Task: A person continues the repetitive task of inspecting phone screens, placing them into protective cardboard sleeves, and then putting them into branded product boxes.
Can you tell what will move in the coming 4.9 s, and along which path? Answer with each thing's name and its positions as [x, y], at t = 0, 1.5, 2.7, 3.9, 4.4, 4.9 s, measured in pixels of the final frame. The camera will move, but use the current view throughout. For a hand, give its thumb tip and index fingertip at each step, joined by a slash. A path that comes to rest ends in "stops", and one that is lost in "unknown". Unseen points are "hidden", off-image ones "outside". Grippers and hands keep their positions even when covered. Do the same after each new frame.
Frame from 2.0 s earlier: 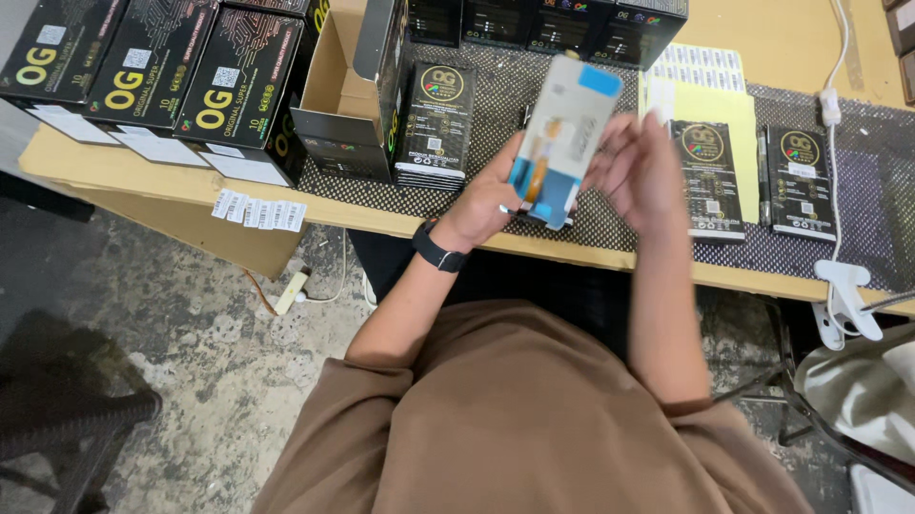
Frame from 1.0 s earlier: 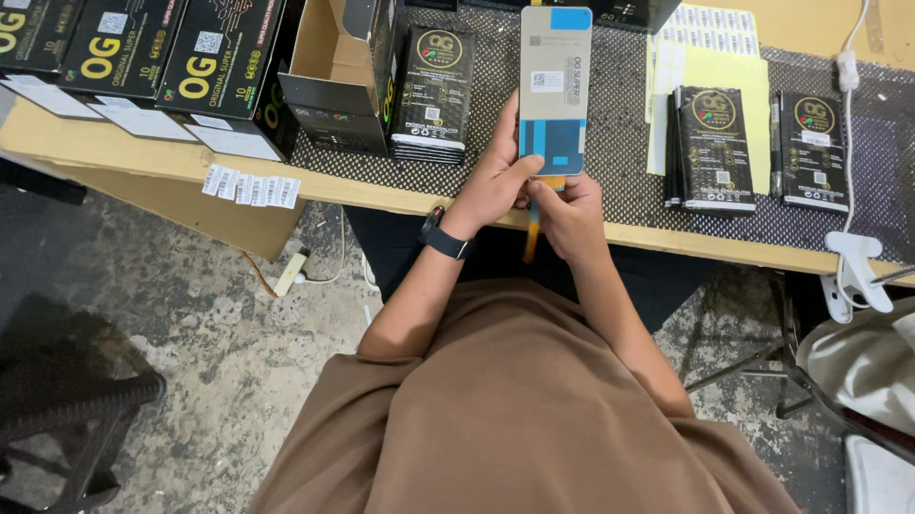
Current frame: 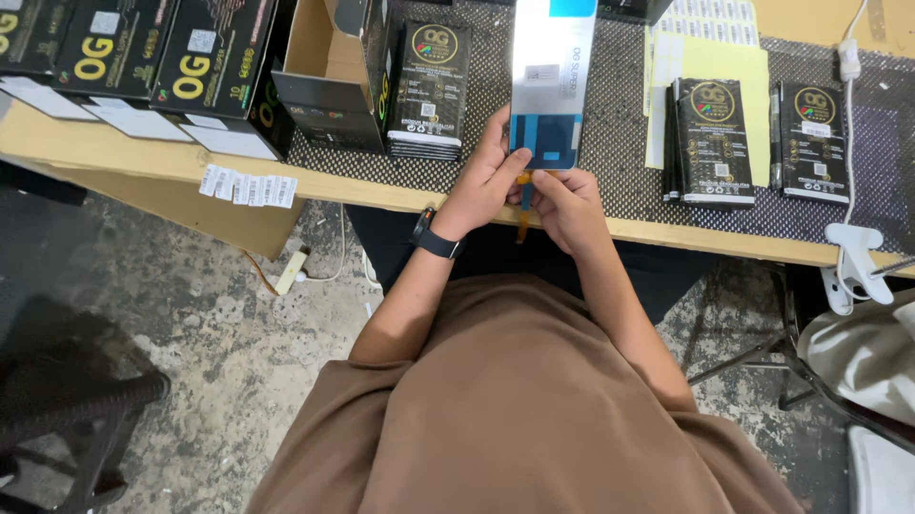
phone screen with printed protective film: [550, 83] [534, 82] [539, 84] [528, 93] [535, 96] [538, 101]
left hand: [524, 153]/[525, 103] [512, 144]/[509, 96] [507, 141]/[508, 97] [519, 161]/[504, 103] [532, 169]/[514, 103] [530, 176]/[521, 106]
right hand: [538, 177]/[533, 184] [534, 258]/[551, 226] [524, 201]/[525, 183] [507, 187]/[572, 105] [525, 182]/[575, 118] [543, 194]/[560, 150]

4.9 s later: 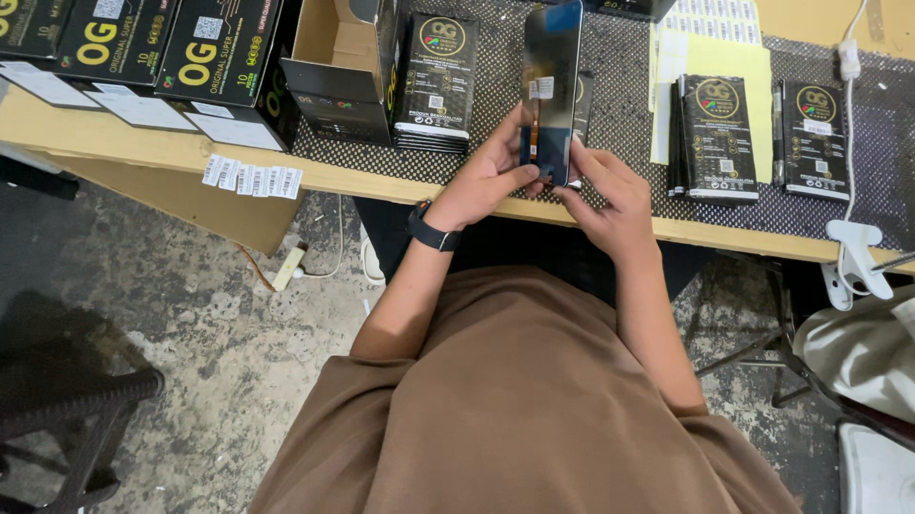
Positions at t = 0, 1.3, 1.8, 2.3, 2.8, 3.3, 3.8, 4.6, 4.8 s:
phone screen with printed protective film: [550, 94] [576, 130] [576, 126] [573, 115] [617, 110] [627, 110] [612, 124] [582, 169] [589, 138]
left hand: [540, 170]/[533, 99] [533, 196]/[561, 137] [534, 190]/[548, 121] [543, 176]/[556, 114] [592, 218]/[630, 140] [624, 207]/[644, 196] [628, 200]/[639, 190] [586, 87]/[605, 63] [584, 143]/[592, 116]
right hand: [554, 188]/[573, 143] [617, 90]/[615, 48] [620, 91]/[605, 37] [573, 115]/[623, 63] [620, 116]/[616, 84] [636, 101]/[613, 91] [621, 125]/[600, 103] [584, 162]/[585, 79] [587, 137]/[594, 80]

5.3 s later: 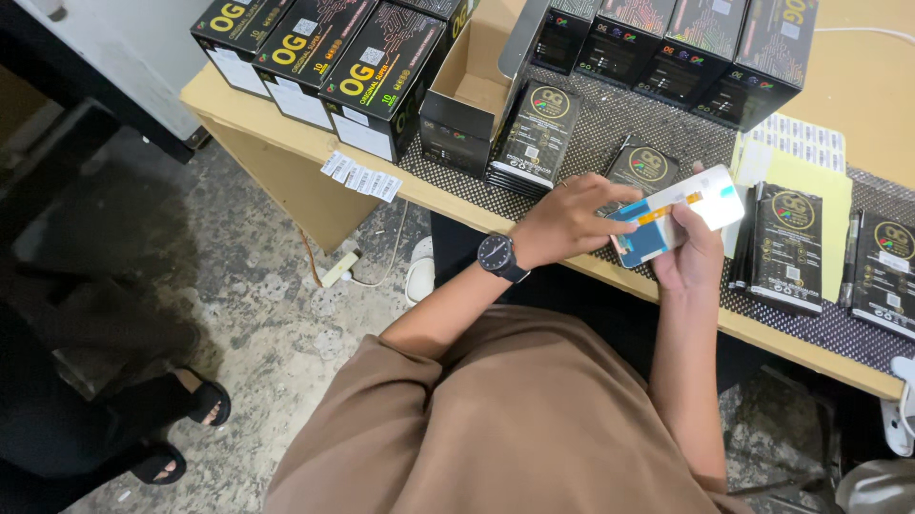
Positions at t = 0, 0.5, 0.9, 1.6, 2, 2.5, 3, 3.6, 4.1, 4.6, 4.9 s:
phone screen with printed protective film: [676, 216] [651, 179] [653, 190] [644, 171] [631, 173] [647, 196] [648, 203] [644, 210] stops
left hand: [614, 223]/[634, 229] [597, 203]/[594, 209] [591, 225]/[599, 213] [586, 219]/[590, 205] [583, 216]/[587, 202] [584, 221]/[591, 206] [573, 207]/[580, 169] [574, 210]/[579, 171] [574, 212]/[584, 185] stops
right hand: [676, 204]/[692, 173] [718, 197]/[715, 183] [729, 202]/[731, 199] [593, 232]/[596, 227] [628, 291]/[631, 283] [712, 259]/[709, 265] [700, 271]/[698, 272] [700, 270]/[697, 272] [704, 270]/[701, 271] stops

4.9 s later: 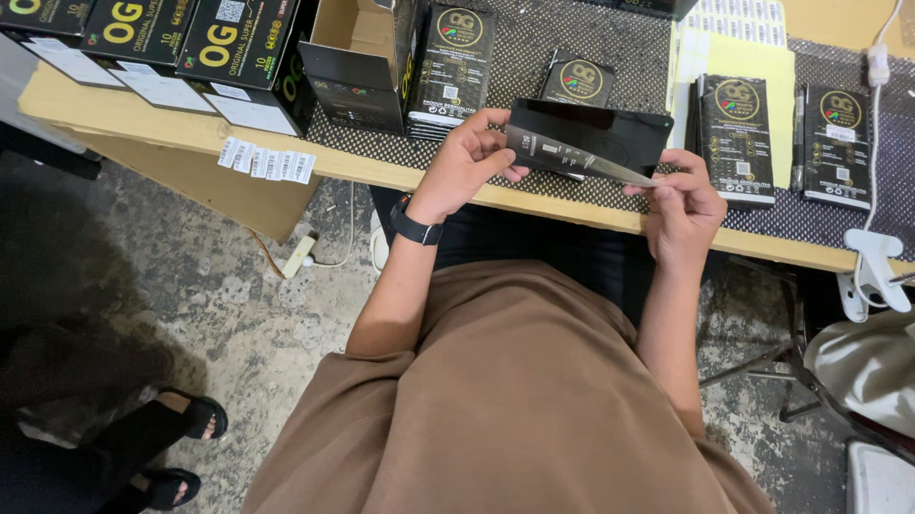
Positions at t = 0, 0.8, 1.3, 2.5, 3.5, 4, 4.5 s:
phone screen with printed protective film: [590, 134] [591, 135] [587, 143] [588, 149] [582, 169] [586, 181] [588, 194]
left hand: [508, 155]/[515, 120] [510, 156]/[515, 119] [513, 156]/[519, 121] [511, 158]/[522, 127] [510, 141]/[513, 149] [518, 150]/[520, 153] [524, 160]/[527, 160]
right hand: [662, 185]/[658, 185] [662, 184]/[659, 184] [670, 174]/[672, 170] [650, 186]/[656, 184] [658, 181]/[660, 183] [670, 175]/[672, 183] [686, 151]/[687, 159]

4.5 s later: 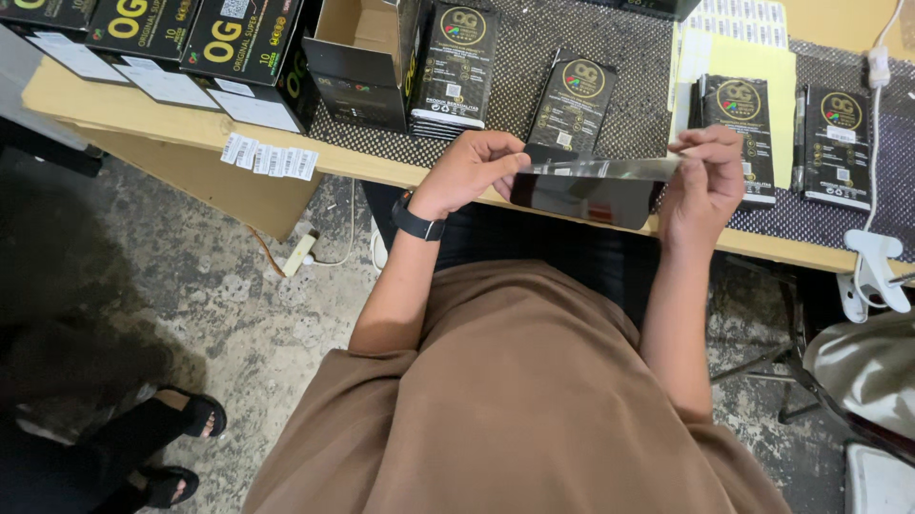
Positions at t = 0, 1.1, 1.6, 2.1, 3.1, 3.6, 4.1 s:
phone screen with printed protective film: [589, 193] [582, 137] [576, 123] [572, 88] [581, 115] [586, 109] [561, 93]
left hand: [525, 158]/[529, 159] [523, 154]/[524, 142] [518, 148]/[518, 132] [546, 162]/[533, 119] [551, 186]/[545, 145] [553, 183]/[543, 128] [554, 155]/[564, 115]
right hand: [687, 150]/[688, 158] [522, 232]/[536, 149] [658, 156]/[677, 113] [562, 151]/[570, 113] [585, 154]/[578, 155] [575, 156]/[571, 139] [544, 171]/[566, 123]

